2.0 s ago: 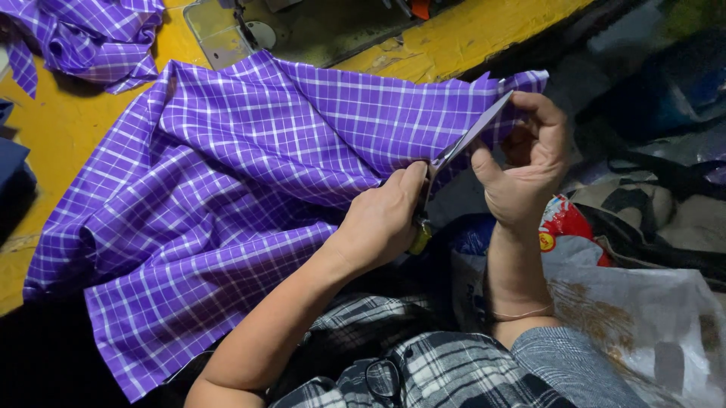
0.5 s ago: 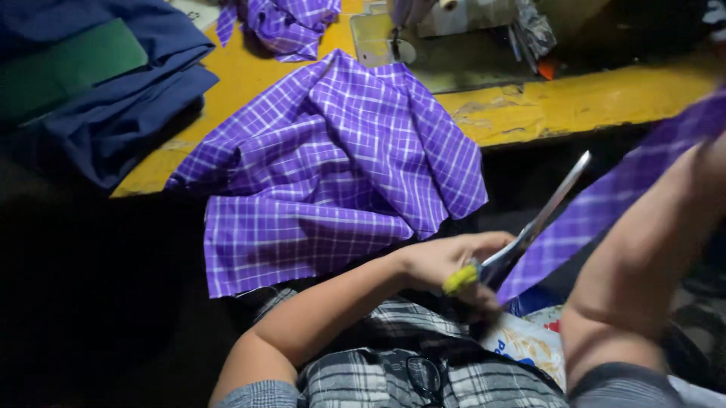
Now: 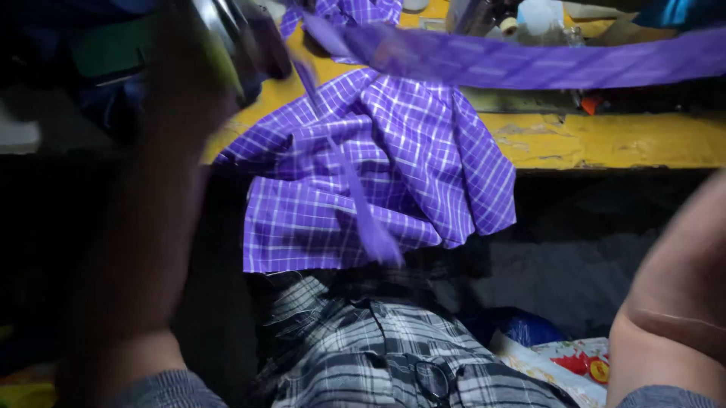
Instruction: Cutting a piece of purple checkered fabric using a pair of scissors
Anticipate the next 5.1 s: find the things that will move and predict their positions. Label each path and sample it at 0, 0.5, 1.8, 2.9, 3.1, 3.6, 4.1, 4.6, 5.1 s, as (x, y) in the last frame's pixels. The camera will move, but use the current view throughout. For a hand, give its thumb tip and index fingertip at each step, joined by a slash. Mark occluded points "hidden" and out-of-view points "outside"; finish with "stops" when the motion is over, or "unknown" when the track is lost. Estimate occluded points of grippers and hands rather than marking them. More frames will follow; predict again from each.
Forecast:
scissors with yellow-wrapped handle: (227, 34) hidden (258, 191) (231, 137) (230, 142) (227, 118) (228, 88) (355, 269) (370, 261)
large purple checkered fabric: (374, 170) (374, 170) (378, 169) (337, 134) (345, 133) (356, 130) (353, 145) (344, 159) (339, 160)
strip of purple checkered fabric: (499, 62) outside hidden hidden hidden hidden hidden hidden hidden
left hand: (357, 239)/(376, 189) (246, 93)/(235, 55) (282, 239)/(260, 187) (274, 175)/(234, 142) (262, 180)/(223, 143) (251, 156)/(224, 115) (267, 98)/(229, 69) (355, 318)/(352, 268) (353, 311)/(370, 264)

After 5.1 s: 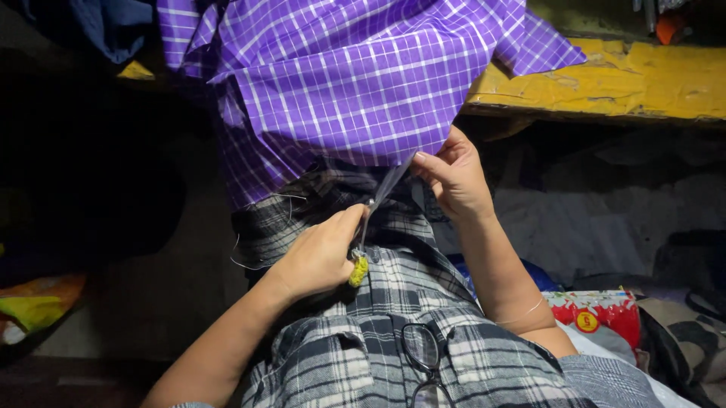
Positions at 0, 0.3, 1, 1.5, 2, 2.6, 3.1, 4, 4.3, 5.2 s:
scissors with yellow-wrapped handle: (370, 207) (374, 204) (375, 202) (379, 200) (377, 199) (390, 185) (397, 177) (406, 165) (403, 168) (408, 159)
large purple checkered fabric: (340, 85) (343, 82) (345, 68) stops
left hand: (347, 260)/(369, 210) (352, 257)/(370, 208) (356, 257)/(370, 207) (357, 243)/(370, 203) (358, 242)/(368, 204) (369, 231)/(375, 203) (378, 224)/(393, 185) (383, 216)/(405, 171) (378, 221)/(399, 177) (383, 210)/(395, 170)
right hand: (412, 151)/(423, 136) (409, 152)/(423, 133) (407, 151)/(426, 132) (405, 155)/(428, 125) (412, 154)/(435, 116) (428, 137)/(452, 96) (423, 144)/(451, 96) (423, 157)/(455, 95) (459, 133)/(509, 81) (455, 115)/(496, 47)

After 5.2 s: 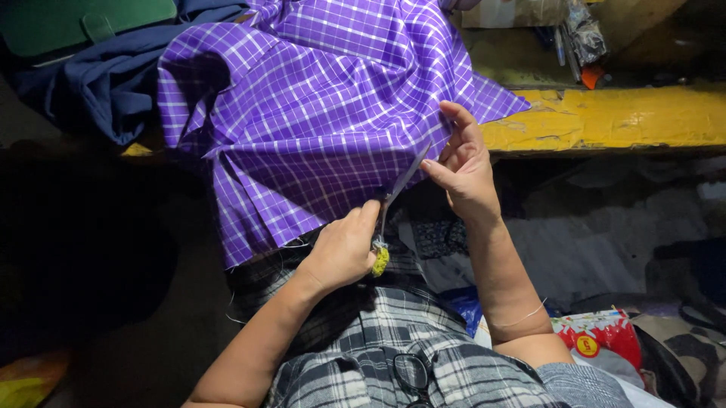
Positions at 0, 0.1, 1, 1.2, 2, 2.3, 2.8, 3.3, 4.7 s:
scissors with yellow-wrapped handle: (387, 202) (386, 201) (391, 196) (390, 203) (391, 194) (392, 194) (392, 191) (392, 186) (395, 211)
left hand: (369, 250)/(376, 212) (369, 251)/(375, 212) (375, 240)/(381, 214) (373, 244)/(379, 217) (371, 240)/(374, 217) (372, 238)/(375, 219) (378, 236)/(374, 217) (380, 229)/(375, 210) (380, 257)/(374, 237)
right hand: (421, 161)/(448, 103) (421, 161)/(449, 102) (415, 169)/(449, 104) (421, 159)/(451, 98) (421, 145)/(454, 92) (418, 147)/(452, 92) (415, 148)/(456, 91) (408, 156)/(452, 95) (425, 159)/(464, 103)

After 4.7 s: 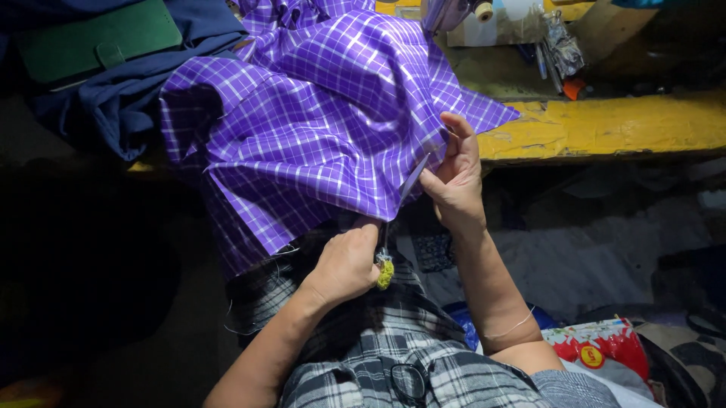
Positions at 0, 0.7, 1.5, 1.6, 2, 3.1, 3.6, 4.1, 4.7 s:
right hand: (413, 169)/(448, 116) (404, 183)/(445, 121) (414, 166)/(440, 116) (412, 171)/(440, 120) (409, 174)/(442, 126) (397, 194)/(431, 136) (415, 170)/(441, 125) (412, 177)/(443, 132) (408, 184)/(441, 141)

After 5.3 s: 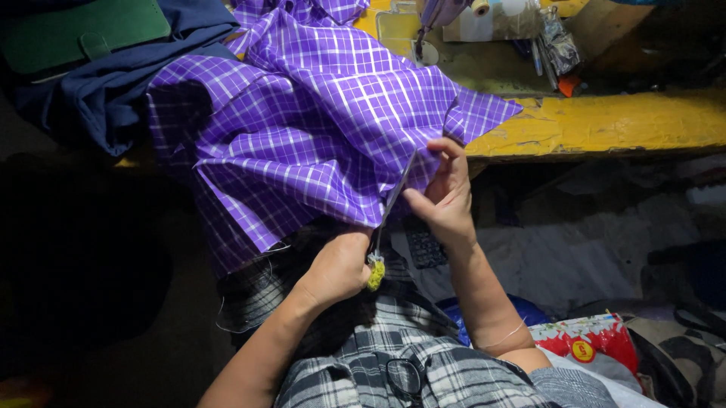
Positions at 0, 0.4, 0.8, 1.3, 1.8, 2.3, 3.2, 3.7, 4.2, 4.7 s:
scissors with yellow-wrapped handle: (383, 218) (386, 217) (390, 210) (394, 206) (396, 206) (404, 213) (419, 198) (413, 214) (424, 206) (426, 201)
left hand: (361, 263)/(367, 252) (372, 270)/(366, 256) (379, 266)/(377, 240) (381, 261)/(383, 233) (383, 256)/(388, 226) (387, 268)/(396, 216) (398, 253)/(408, 201) (392, 267)/(403, 213) (404, 262)/(414, 201) (406, 259)/(419, 197)
right hand: (404, 190)/(434, 143) (421, 166)/(448, 118) (425, 169)/(456, 119) (421, 173)/(455, 121) (422, 181)/(455, 124) (457, 150)/(491, 113) (445, 173)/(493, 128) (483, 156)/(519, 115) (467, 167)/(515, 125) (463, 174)/(512, 132)

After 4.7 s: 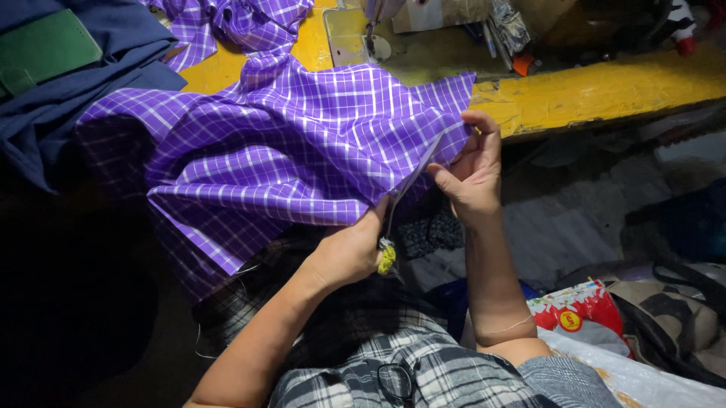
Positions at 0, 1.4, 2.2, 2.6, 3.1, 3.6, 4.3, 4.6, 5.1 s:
scissors with yellow-wrapped handle: (396, 197) (400, 202) (399, 214) (403, 205) (403, 207) (406, 203) (409, 201) (408, 215) (412, 211)
left hand: (383, 258)/(388, 193) (390, 262)/(398, 200) (376, 272)/(394, 216) (387, 260)/(401, 207) (390, 262)/(403, 208) (393, 260)/(403, 202) (395, 258)/(405, 199) (388, 265)/(401, 212) (391, 259)/(404, 214)
right hand: (428, 165)/(470, 117) (437, 160)/(474, 122) (456, 149)/(487, 112) (441, 157)/(485, 118) (444, 161)/(486, 120) (438, 166)/(482, 126) (430, 178)/(476, 135) (473, 163)/(484, 132) (459, 168)/(495, 136)

